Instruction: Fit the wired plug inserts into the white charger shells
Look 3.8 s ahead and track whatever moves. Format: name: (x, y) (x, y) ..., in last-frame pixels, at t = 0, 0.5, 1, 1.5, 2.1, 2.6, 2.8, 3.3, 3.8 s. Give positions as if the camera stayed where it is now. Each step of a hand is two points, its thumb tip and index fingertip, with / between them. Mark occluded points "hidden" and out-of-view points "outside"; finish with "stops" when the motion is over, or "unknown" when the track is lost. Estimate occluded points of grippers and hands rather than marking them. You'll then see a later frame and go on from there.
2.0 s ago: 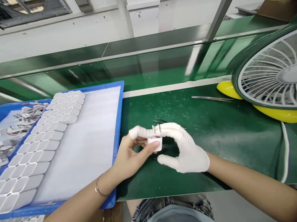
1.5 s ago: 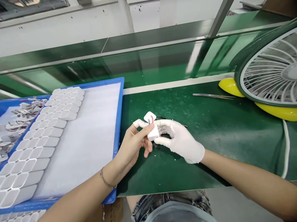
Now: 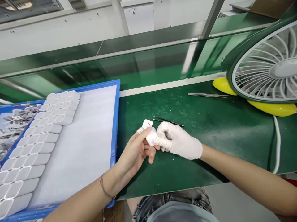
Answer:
white charger shell with wired plug fitted: (151, 134) (157, 139) (145, 128) (142, 127) (134, 123) (135, 124) (135, 126) (143, 125) (143, 127)
black tweezers: (168, 121) (168, 121) (168, 121) (161, 122) (166, 122) (165, 123) (167, 123) (158, 130) (156, 132)
left hand: (152, 126)/(156, 137) (158, 129)/(162, 141) (144, 121)/(151, 134) (139, 120)/(146, 129) (129, 116)/(136, 123) (132, 116)/(138, 125) (130, 116)/(139, 127) (147, 126)/(147, 125) (148, 126)/(148, 127)
right hand: (151, 139)/(162, 138) (155, 129)/(170, 134) (171, 117)/(170, 110) (162, 123)/(158, 120) (164, 122)/(161, 121) (164, 124)/(162, 122) (164, 125)/(161, 120) (154, 135)/(154, 136) (153, 135)/(153, 137)

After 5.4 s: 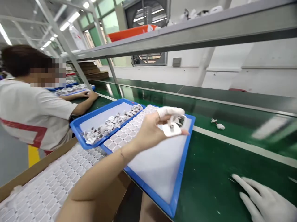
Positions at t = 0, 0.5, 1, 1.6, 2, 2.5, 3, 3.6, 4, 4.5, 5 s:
white charger shell: hidden hidden hidden hidden hidden hidden (152, 121) (220, 173) (219, 176) (214, 160) (217, 159)
wired plug insert: hidden hidden hidden outside outside outside outside outside outside outside (261, 171)
left hand: (187, 132)/(181, 114) (122, 110)/(120, 109) unknown

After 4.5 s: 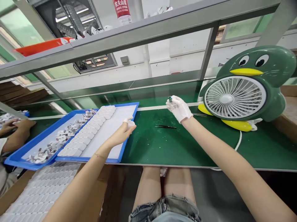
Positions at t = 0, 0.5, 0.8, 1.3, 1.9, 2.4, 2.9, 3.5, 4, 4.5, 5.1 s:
white charger shell: (131, 125) (142, 124) (146, 128) (146, 129) (148, 128) (145, 124) (146, 126) (145, 124) stops
wired plug insert: (170, 101) (156, 119) (155, 124) (153, 127) (154, 126) (149, 118) (146, 122) (147, 126) stops
left hand: (136, 126)/(135, 121) (145, 127)/(146, 120) (147, 130)/(148, 125) (148, 132)/(148, 125) (149, 132)/(152, 126) (148, 122)/(145, 122) (148, 127)/(144, 128) (147, 129)/(144, 114) (148, 129)/(147, 121) (147, 127)/(143, 118) (146, 127)/(146, 119)
right hand: (170, 98)/(173, 98) (153, 121)/(155, 116) (153, 128)/(151, 121) (152, 128)/(149, 122) (152, 129)/(149, 119) (146, 128)/(149, 119) (146, 127)/(147, 122) (148, 131)/(143, 129) (149, 127)/(145, 130) (156, 125)/(151, 117) (158, 123)/(159, 120)

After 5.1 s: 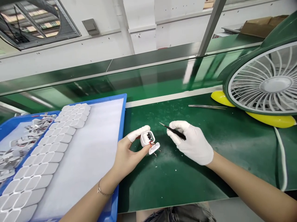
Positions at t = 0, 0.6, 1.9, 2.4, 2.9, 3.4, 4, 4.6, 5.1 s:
black tweezers: (174, 131) (168, 138) (169, 141) (169, 141) (169, 143) (171, 140) (170, 139) (171, 140) (171, 141)
white charger shell: (147, 138) (150, 140) (152, 143) (153, 143) (152, 142) (151, 141) (151, 141) (152, 143) (154, 144)
wired plug insert: (152, 144) (156, 146) (159, 149) (160, 150) (160, 149) (157, 146) (159, 148) stops
left hand: (151, 143)/(148, 128) (154, 145)/(152, 131) (156, 147)/(157, 133) (156, 148)/(158, 134) (154, 145)/(158, 133) (155, 146)/(153, 132) (155, 146)/(156, 132) (157, 148)/(157, 133) (159, 149)/(159, 134)
right hand: (169, 132)/(169, 126) (165, 139)/(161, 129) (166, 142)/(161, 126) (165, 142)/(160, 127) (166, 144)/(161, 120) (168, 141)/(165, 118) (169, 141)/(164, 119) stops

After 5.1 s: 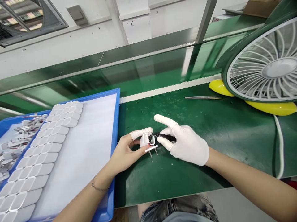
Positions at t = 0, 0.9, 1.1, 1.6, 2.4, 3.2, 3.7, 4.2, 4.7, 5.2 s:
black tweezers: (165, 137) (165, 138) (164, 139) (169, 130) (159, 141) (154, 141) (154, 144) (152, 145) hidden hidden
white charger shell: (147, 140) (147, 139) (145, 137) (137, 140) (140, 137) (142, 137) (145, 139) (144, 140) (146, 139) (146, 141)
wired plug insert: (151, 145) (152, 145) (152, 144) (142, 152) (144, 145) (147, 144) (151, 147) (148, 148) (151, 146) (149, 149)
left hand: (152, 146)/(153, 130) (151, 145)/(151, 130) (149, 143)/(151, 127) (136, 143)/(140, 135) (139, 139)/(142, 129) (141, 138)/(146, 129) (145, 141)/(149, 130) (144, 141)/(148, 131) (145, 141)/(148, 129) (146, 141)/(151, 134)
right hand: (162, 137)/(156, 115) (162, 139)/(155, 117) (161, 140)/(154, 119) (164, 133)/(159, 117) (160, 140)/(154, 136) (160, 141)/(154, 136) (159, 141)/(153, 137) (161, 144)/(153, 139) (160, 150)/(154, 138) (161, 151)/(152, 143)

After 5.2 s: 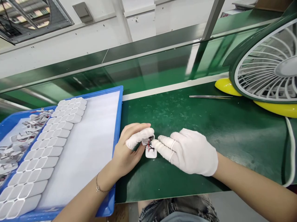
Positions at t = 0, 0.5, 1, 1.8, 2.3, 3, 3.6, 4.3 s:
left hand: (148, 139)/(154, 132) (145, 136)/(153, 131) (146, 136)/(154, 130) (145, 136)/(153, 127) (147, 137)/(153, 128) (148, 137)/(155, 128) (147, 136)/(154, 128) (147, 139)/(151, 126)
right hand: (163, 149)/(154, 141) (159, 148)/(156, 141) (159, 147)/(156, 141) (161, 145)/(157, 141) (161, 146)/(156, 141) (162, 145)/(155, 141) (163, 142)/(157, 138) (164, 139)/(157, 135)

